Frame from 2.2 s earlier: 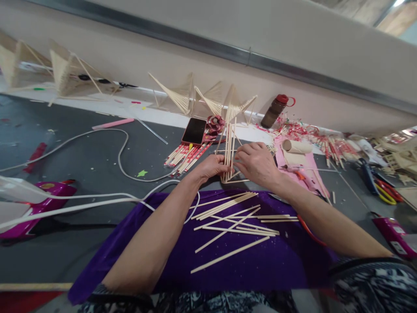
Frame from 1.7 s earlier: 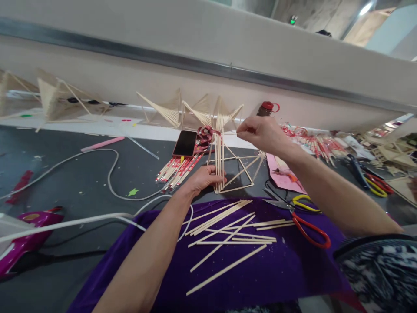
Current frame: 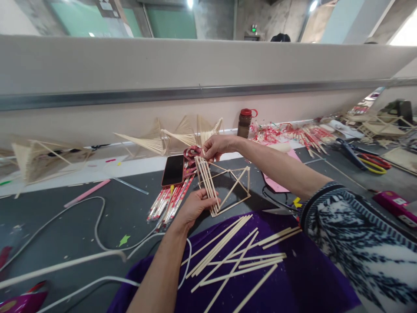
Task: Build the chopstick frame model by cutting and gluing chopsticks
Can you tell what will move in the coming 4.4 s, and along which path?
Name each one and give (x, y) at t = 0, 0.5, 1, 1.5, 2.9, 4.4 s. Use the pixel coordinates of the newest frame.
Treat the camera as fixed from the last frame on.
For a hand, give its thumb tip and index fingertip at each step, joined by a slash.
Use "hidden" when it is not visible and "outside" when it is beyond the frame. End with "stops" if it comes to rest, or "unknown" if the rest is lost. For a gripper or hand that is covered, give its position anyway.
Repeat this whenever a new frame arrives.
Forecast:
wooden chopstick: (212, 183) (212, 184) (213, 184) (213, 184) (229, 228) (223, 237)
left hand: (220, 200)/(218, 195) (220, 200)/(219, 195) (220, 200)/(219, 195) (220, 200)/(218, 195) (196, 188)/(193, 192) (233, 214)/(229, 220)
right hand: (205, 161)/(206, 159) (204, 162)/(207, 159) (205, 161)/(207, 160) (204, 161)/(206, 160) (244, 190)/(247, 192) (306, 199)/(297, 196)

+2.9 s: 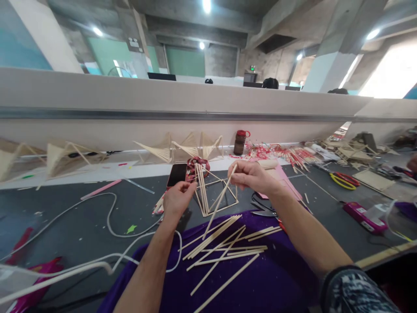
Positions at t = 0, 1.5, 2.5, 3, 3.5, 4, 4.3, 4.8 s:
wooden chopstick: (220, 202) (215, 213) (220, 212) (219, 212) (219, 213) (221, 212) (217, 211) (221, 210)
scissors with red and yellow handles: (272, 214) (272, 214) (272, 214) (279, 210) (294, 208) (319, 196) (285, 216) (280, 221)
left hand: (197, 184)/(194, 189) (223, 198)/(220, 203) (228, 201)/(226, 206) (228, 201)/(225, 203) (228, 201)/(226, 204) (228, 201)/(226, 206) (226, 199)/(225, 202) (229, 200)/(227, 205)
right hand: (231, 178)/(233, 181) (275, 193)/(270, 191) (294, 209)/(291, 208) (297, 208)/(294, 208) (308, 217)/(297, 208) (316, 204)/(313, 195) (301, 219)/(287, 211) (291, 197)/(289, 188)

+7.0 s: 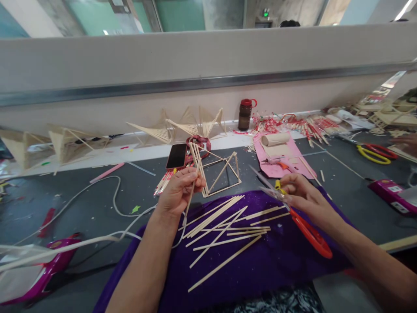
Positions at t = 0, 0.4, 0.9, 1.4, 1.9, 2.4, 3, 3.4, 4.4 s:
wooden chopstick: (190, 202) (192, 205) (196, 201) (197, 198) (202, 203) (206, 207) (209, 206) (210, 204) (215, 208)
scissors with red and yellow handles: (281, 197) (249, 185) (249, 190) (243, 199) (241, 198) (243, 200) (244, 201) (244, 198) (247, 203)
left hand: (198, 176)/(198, 178) (201, 186)/(200, 190) (202, 185)/(203, 190) (206, 188)/(205, 186) (213, 194)/(208, 193) (217, 195)/(212, 196) (223, 197)/(217, 196) (220, 194)/(215, 197) (223, 197)/(220, 202)
right hand: (284, 197)/(281, 186) (266, 221)/(243, 175) (252, 216)/(241, 188) (252, 227)/(238, 192) (249, 221)/(238, 192) (248, 220)/(235, 198) (251, 214)/(238, 200) (247, 221)/(239, 195) (253, 216)/(239, 201)

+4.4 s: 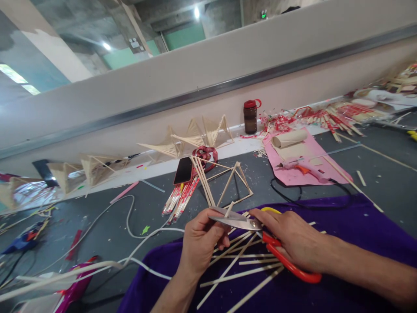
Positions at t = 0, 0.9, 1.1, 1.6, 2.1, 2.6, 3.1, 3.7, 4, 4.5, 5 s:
right hand: (270, 240)/(251, 220) (263, 253)/(249, 212) (262, 253)/(249, 215) (268, 235)/(253, 220) (263, 252)/(250, 212) (269, 240)/(250, 220) (266, 235)/(251, 217) (267, 241)/(250, 218) (270, 239)/(254, 221) (262, 254)/(249, 213) (269, 239)/(250, 219)

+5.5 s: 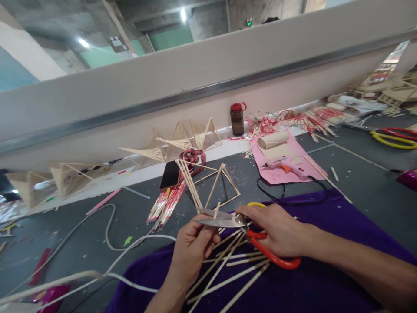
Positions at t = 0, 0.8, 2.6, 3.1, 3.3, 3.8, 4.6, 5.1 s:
wooden chopstick: (208, 234) (204, 230) (181, 237) (174, 227) (180, 230) (209, 158) (207, 163) (205, 173)
scissors with red and yellow handles: (242, 221) (292, 222) stops
left hand: (216, 223)/(217, 228) (214, 221)/(219, 220) (189, 216)/(191, 207) (168, 219)/(163, 207) (170, 216)/(168, 199) (185, 203)/(186, 198) (198, 208)/(192, 194) (191, 190)/(189, 182)
right hand: (252, 242)/(238, 218) (299, 226)/(286, 214) unknown

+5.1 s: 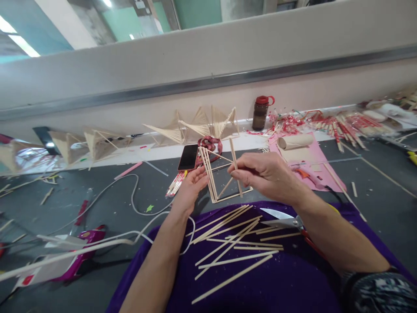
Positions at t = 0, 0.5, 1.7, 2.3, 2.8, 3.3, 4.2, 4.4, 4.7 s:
wooden chopstick: (236, 167) (234, 167) (223, 177) (203, 150) (196, 151) (204, 154) (200, 155) (200, 156) (204, 158)
small pink glue gun: (306, 175) (306, 175) (306, 175) (306, 175) (306, 175) (304, 167) (300, 169) (308, 161) (325, 144)
left hand: (211, 177)/(208, 169) (211, 163)/(213, 161) (217, 165)/(222, 160) (210, 156)/(210, 152) (200, 151)/(203, 146) (208, 154)/(209, 148) (204, 154)/(206, 149) (204, 154)/(206, 149) (209, 155)/(211, 150)
right hand: (234, 173)/(234, 180) (232, 173)/(232, 178) (223, 178)/(219, 182) (217, 184)/(222, 191) (315, 167)/(314, 170) (318, 182)/(317, 175) (308, 173)/(310, 173) (314, 168)/(314, 169) (333, 147)/(321, 151)

